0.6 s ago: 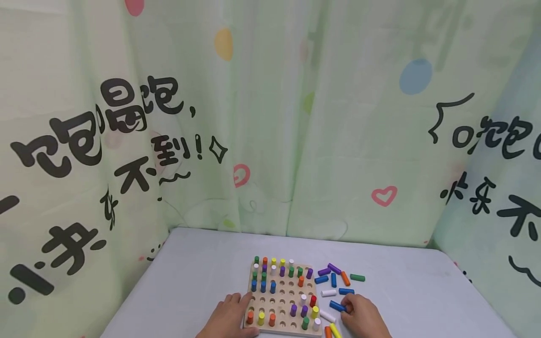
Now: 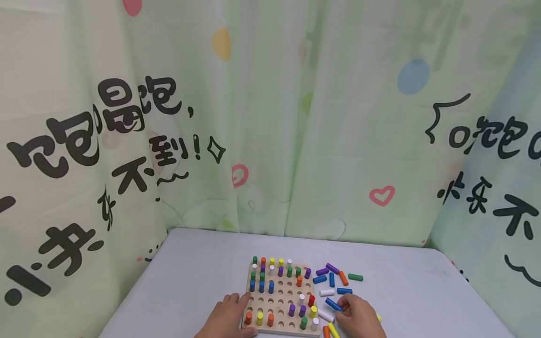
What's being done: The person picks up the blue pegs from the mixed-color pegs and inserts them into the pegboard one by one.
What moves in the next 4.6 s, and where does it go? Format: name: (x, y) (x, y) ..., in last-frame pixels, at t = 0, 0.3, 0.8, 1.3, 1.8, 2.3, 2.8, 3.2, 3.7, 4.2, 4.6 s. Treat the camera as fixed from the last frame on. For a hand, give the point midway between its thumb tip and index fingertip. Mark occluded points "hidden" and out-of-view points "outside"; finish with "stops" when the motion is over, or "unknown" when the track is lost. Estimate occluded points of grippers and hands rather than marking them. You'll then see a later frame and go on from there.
blue peg: (333, 304) (330, 298) (323, 294) (314, 290) (306, 288) (297, 289) (292, 289) (286, 288) (284, 289) stops
right hand: (342, 308) (338, 303) (330, 297) (324, 292) (315, 289) (307, 287) (299, 285) (294, 285) (290, 284) (289, 283) (297, 284)

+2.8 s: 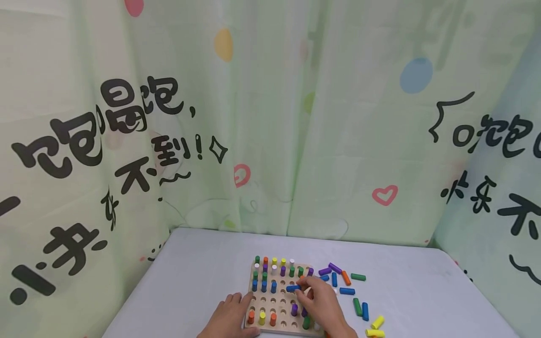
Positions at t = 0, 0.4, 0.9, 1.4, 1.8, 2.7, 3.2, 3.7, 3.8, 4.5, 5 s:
blue peg: (294, 288) (289, 288) (286, 288) stops
right hand: (302, 285) (296, 284) (293, 284) (291, 282) (300, 284) (320, 290) (332, 291) (342, 292) (343, 292) (351, 291) (352, 291)

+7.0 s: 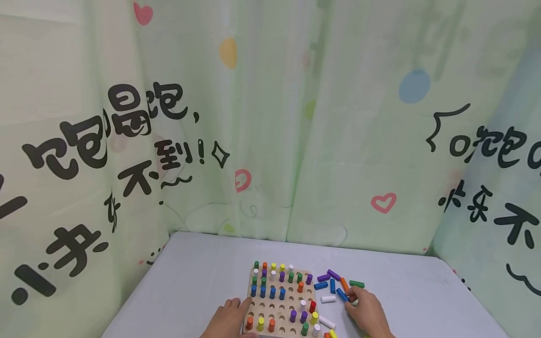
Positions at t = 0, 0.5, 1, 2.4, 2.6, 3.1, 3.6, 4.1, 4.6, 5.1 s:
blue peg: (342, 295) (341, 293) (333, 291) (305, 291) (302, 293) (295, 295) stops
right hand: (351, 298) (348, 296) (340, 291) (314, 289) (311, 289) (305, 288) (302, 288) (299, 287) (309, 285) (326, 285)

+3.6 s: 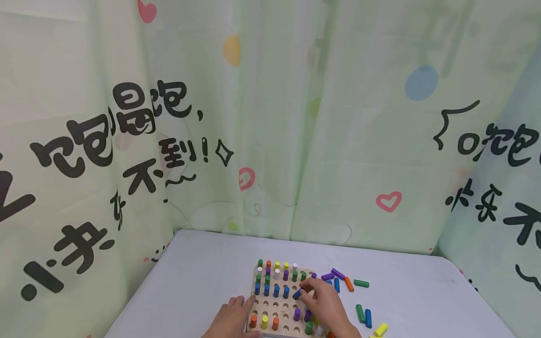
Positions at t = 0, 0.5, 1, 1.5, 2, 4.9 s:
right hand: (306, 286) (303, 285) (313, 283) (330, 284) (341, 284) (350, 288)

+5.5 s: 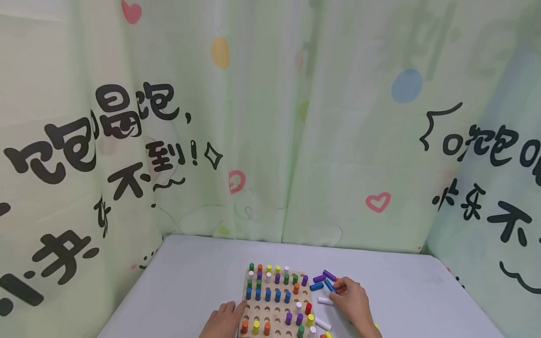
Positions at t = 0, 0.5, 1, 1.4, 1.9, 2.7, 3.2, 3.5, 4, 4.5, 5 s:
blue peg: (330, 286) (324, 288) (317, 291) (312, 292) (306, 298) (299, 298) stops
right hand: (338, 289) (332, 291) (326, 293) (322, 293) (316, 291) (308, 288) (304, 287) (304, 287) (311, 286) (323, 287) (327, 286)

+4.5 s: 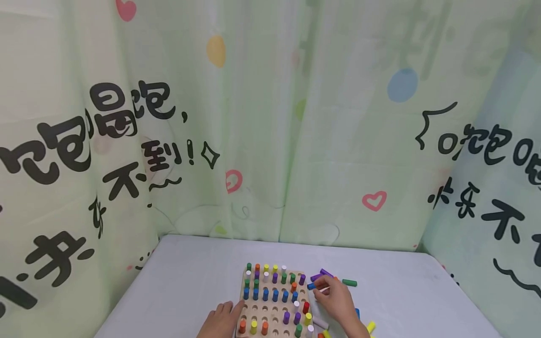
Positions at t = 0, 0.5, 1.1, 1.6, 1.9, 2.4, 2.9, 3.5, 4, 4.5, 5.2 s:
blue peg: (311, 286) (313, 285) (314, 285) (314, 285) (313, 285) (314, 286) (314, 287) (310, 292) (306, 298) stops

